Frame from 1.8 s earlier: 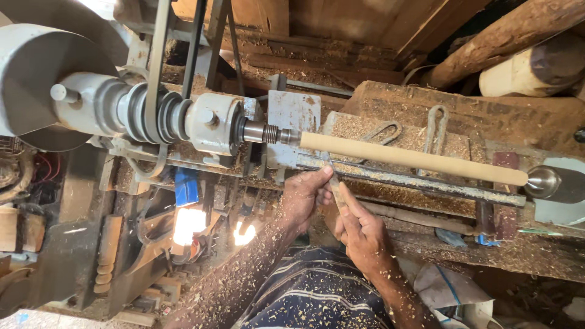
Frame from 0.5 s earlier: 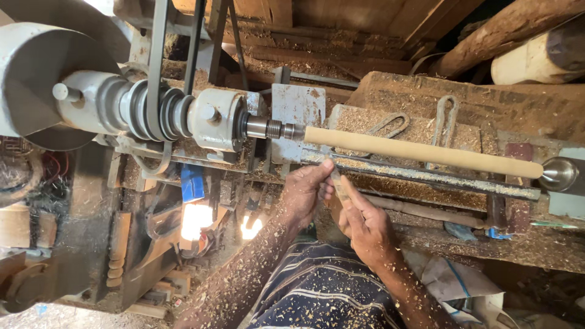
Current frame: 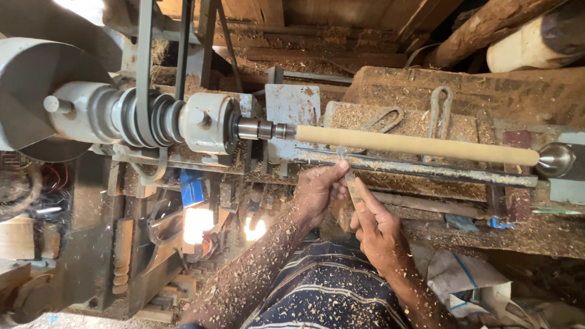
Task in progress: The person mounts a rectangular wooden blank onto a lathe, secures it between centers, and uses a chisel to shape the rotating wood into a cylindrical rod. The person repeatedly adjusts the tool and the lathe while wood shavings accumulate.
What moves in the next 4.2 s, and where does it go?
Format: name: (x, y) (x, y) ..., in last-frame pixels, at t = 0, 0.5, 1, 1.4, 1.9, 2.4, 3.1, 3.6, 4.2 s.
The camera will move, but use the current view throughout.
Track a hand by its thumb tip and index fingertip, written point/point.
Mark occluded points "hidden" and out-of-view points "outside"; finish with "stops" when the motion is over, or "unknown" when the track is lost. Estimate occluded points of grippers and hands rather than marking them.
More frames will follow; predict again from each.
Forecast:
flat metal chisel: (353, 186) (369, 186) (376, 188) (368, 188) (348, 184) (327, 183) (325, 185) (409, 202) (402, 197)
left hand: (343, 165)/(345, 179) (360, 168)/(362, 181) (370, 168)/(371, 182) (359, 168)/(360, 181) (339, 165)/(341, 176) (317, 161)/(318, 175) (310, 160)/(311, 170) (380, 125)/(347, 140) (389, 150)/(371, 147)
right hand: (358, 207)/(358, 181) (374, 210)/(373, 185) (379, 212)/(381, 187) (370, 210)/(373, 183) (353, 207)/(356, 180) (334, 202)/(334, 175) (338, 211)/(338, 176) (409, 228)/(404, 209) (405, 215)/(407, 189)

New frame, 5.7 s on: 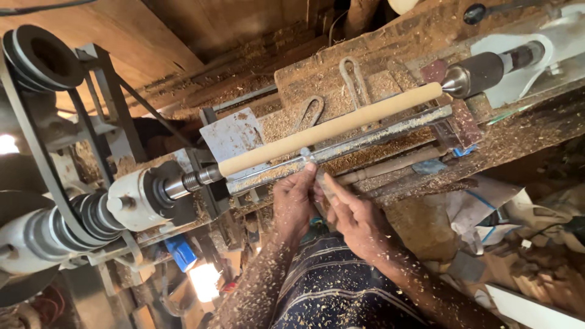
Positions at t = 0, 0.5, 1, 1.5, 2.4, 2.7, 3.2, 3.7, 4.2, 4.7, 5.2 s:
flat metal chisel: (324, 184) (351, 173) (373, 165) (394, 158) (433, 145) (445, 142) (447, 141) (430, 145) (412, 151) (396, 157) (376, 165)
left hand: (311, 168)/(321, 180) (339, 157)/(349, 170) (360, 147)/(369, 162) (381, 139)/(389, 154) (418, 127)/(425, 141) (432, 124)/(438, 138) (433, 124)/(440, 136) (415, 129)/(423, 143) (396, 136)/(402, 149) (382, 141)/(389, 155) (361, 149)/(370, 161)
right hand: (332, 200)/(327, 175) (357, 191)/(354, 165) (379, 183)/(375, 160) (401, 174)/(397, 150) (443, 161)/(434, 139) (451, 159)/(446, 135) (455, 156)/(448, 133) (439, 162)/(433, 138) (420, 168)/(414, 143) (404, 175)/(399, 149) (385, 182)/(379, 157)

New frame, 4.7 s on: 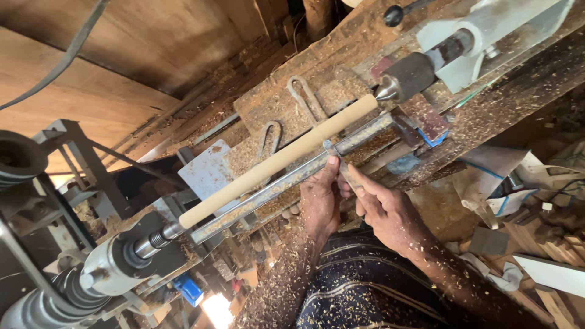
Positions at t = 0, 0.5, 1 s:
flat metal chisel: (348, 175) (331, 186) (316, 201)
left hand: (332, 161)/(343, 173) (315, 173)/(327, 182) (299, 186)/(311, 195)
right hand: (356, 193)/(348, 167) (340, 204)/(332, 179) (324, 218)/(316, 192)

